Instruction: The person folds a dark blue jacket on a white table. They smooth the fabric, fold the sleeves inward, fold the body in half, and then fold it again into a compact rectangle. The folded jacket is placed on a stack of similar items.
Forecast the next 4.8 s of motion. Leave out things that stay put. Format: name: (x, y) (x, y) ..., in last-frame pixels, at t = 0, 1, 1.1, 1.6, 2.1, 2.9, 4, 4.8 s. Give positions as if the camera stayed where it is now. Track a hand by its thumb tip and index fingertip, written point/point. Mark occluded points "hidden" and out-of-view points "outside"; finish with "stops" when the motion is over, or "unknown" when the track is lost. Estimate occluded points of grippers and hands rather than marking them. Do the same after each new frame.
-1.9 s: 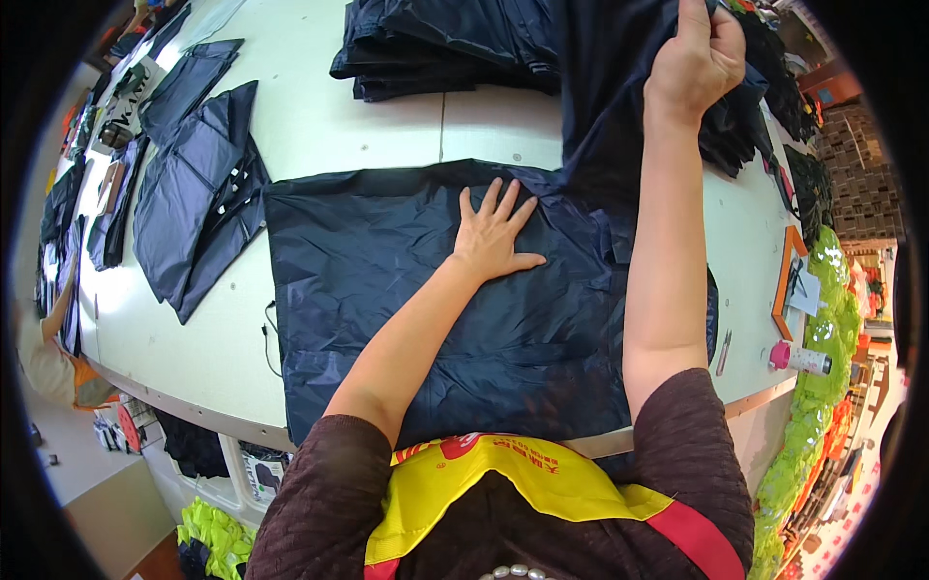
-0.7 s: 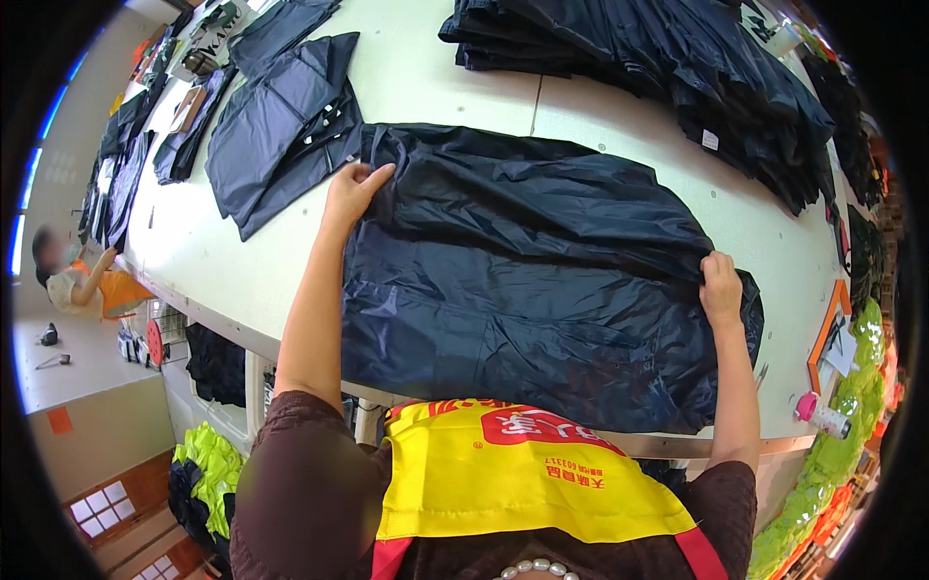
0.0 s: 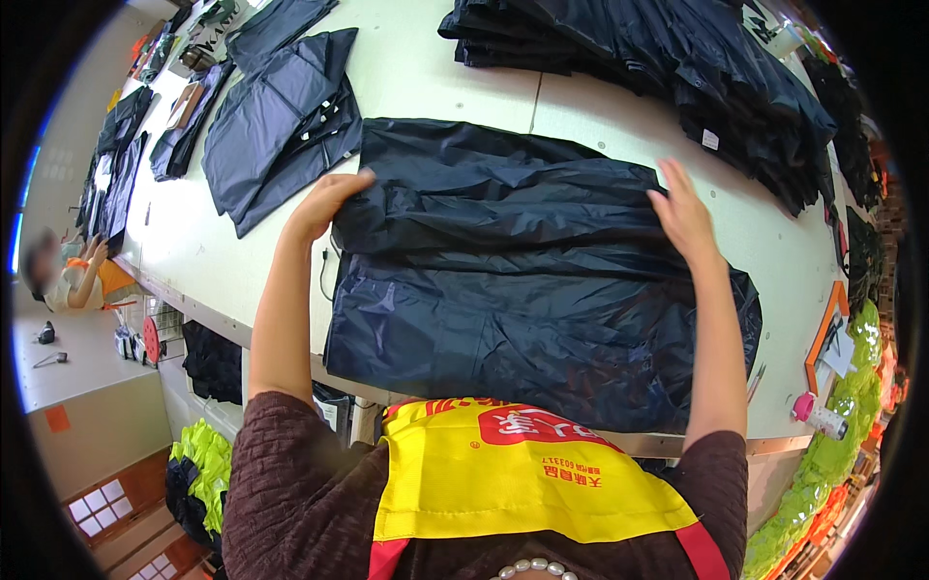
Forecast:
dark blue jacket: (523, 273) (528, 271) (528, 272) (522, 279) (493, 346) (509, 321) (568, 330) (572, 336)
left hand: (357, 174)/(371, 193) (378, 156)/(352, 125) (381, 157)/(354, 124) (375, 160)/(352, 132) (325, 320)/(326, 306) (352, 298)/(352, 282) (458, 311)/(451, 296) (456, 324)/(446, 310)
right hand: (657, 197)/(661, 170) (673, 239)/(699, 207) (676, 235)/(697, 205) (696, 254)/(701, 241) (645, 382)/(642, 365) (467, 364)/(467, 329) (580, 255)/(599, 247) (733, 76)/(729, 42)

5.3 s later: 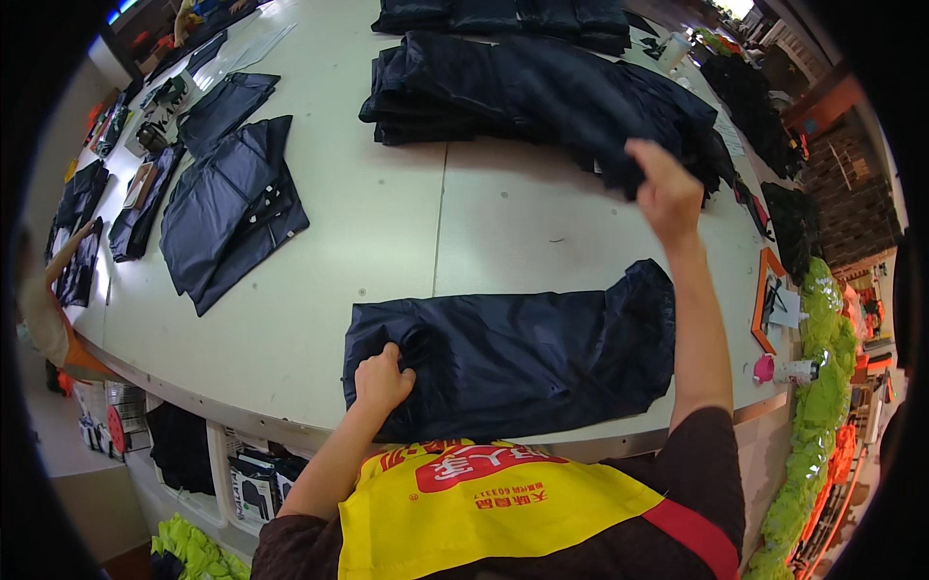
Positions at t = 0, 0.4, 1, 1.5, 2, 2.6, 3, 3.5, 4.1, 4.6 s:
dark blue jacket: (515, 360) (573, 362) (561, 368) (557, 363) (430, 392) (410, 335) (402, 354) (402, 358) (414, 358) (428, 351)
folded dark blue pants: (588, 113) (426, 382) (429, 378) (436, 377) hidden hidden hidden hidden hidden hidden
left hand: (404, 371)/(394, 360) (446, 443)/(441, 405) (443, 426)/(435, 367) (449, 418)/(441, 358) (448, 421)/(442, 369) (448, 518)/(467, 495) (443, 376)/(440, 333) (408, 430)/(416, 394) (390, 398)/(397, 388) (402, 350)/(408, 332)
right hand: (646, 174)/(630, 148) (513, 404)/(496, 392) (520, 406)/(501, 388) (665, 325)/(661, 321) (354, 443)/(357, 380) (406, 434)/(388, 417) (528, 445)/(521, 437) (429, 314)/(467, 263) (432, 329)/(443, 308) (437, 382)/(455, 330)

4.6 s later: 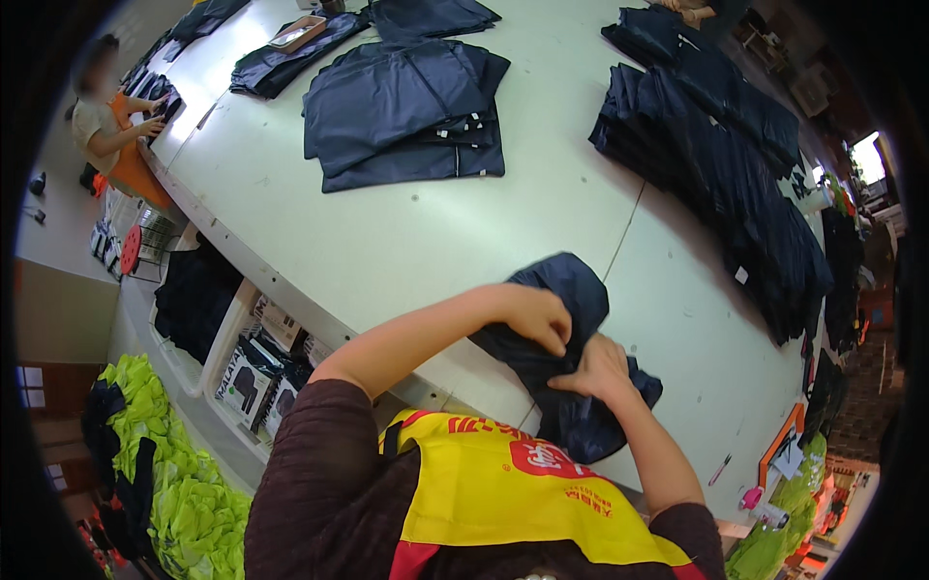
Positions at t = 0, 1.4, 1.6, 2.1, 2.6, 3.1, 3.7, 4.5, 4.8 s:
dark blue jacket: (566, 355) (671, 398) (666, 398) (596, 413) (604, 399) (606, 408) (606, 444) (602, 430) (621, 382)
dark blue storage pouch: (399, 99) (562, 339) (563, 342) (573, 324) (637, 335) (639, 338) (686, 379) (653, 387) (659, 353)
left hand: (555, 345)/(558, 329) (564, 379)/(563, 366) (561, 376)/(558, 366) (567, 336)/(564, 339) (583, 370)/(574, 365) (584, 362)/(580, 351) (580, 437)/(613, 435) (541, 458)/(550, 445) (575, 423)/(576, 414)
right hand: (556, 385)/(589, 346) (673, 407)/(684, 384) (666, 412)/(675, 392) (612, 455)/(631, 429) (610, 413)/(633, 396) (607, 419)/(629, 398) (624, 414)/(634, 390) (646, 372)/(629, 366) (645, 345)/(628, 351)

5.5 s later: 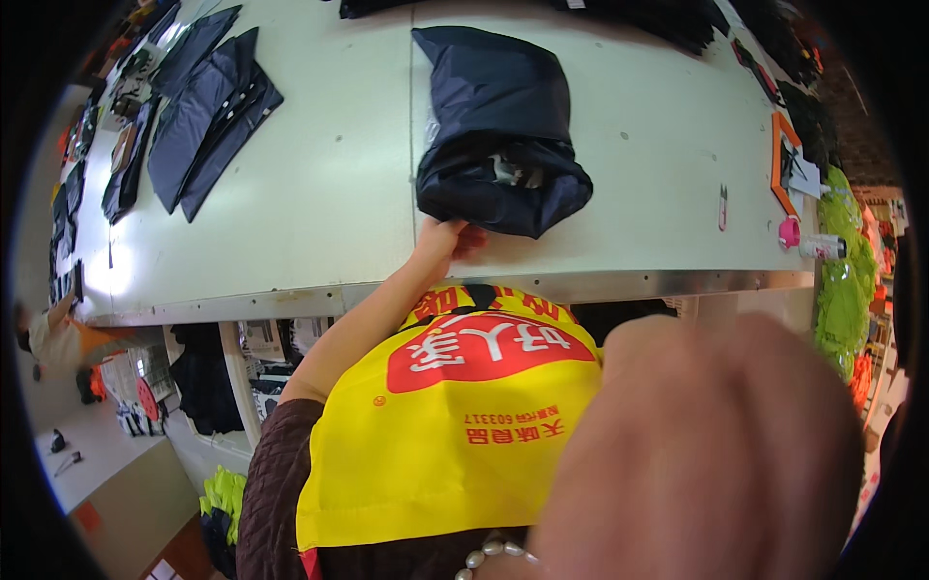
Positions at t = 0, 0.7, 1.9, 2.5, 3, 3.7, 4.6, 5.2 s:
dark blue jacket: (508, 174) (500, 140) (545, 165) (529, 153) (530, 150) (459, 170) (455, 134) (431, 125)
dark blue storage pouch: (496, 116) (479, 93) (469, 88) (460, 74) (445, 75) (473, 104) (465, 84) (451, 83)
left hand: (466, 216)/(475, 219) (506, 210)/(498, 229) (494, 115)/(486, 111) (479, 116)/(473, 107) (471, 127)/(473, 108) (414, 161)/(437, 110) (456, 204)/(460, 197) (450, 189)/(441, 178)
right hand: outside (488, 149)/(465, 126) (474, 116)/(475, 94) (441, 74)/(447, 48) (438, 99)/(438, 69) (499, 185)/(496, 151) (494, 167)/(463, 114) (483, 174)/(449, 114)

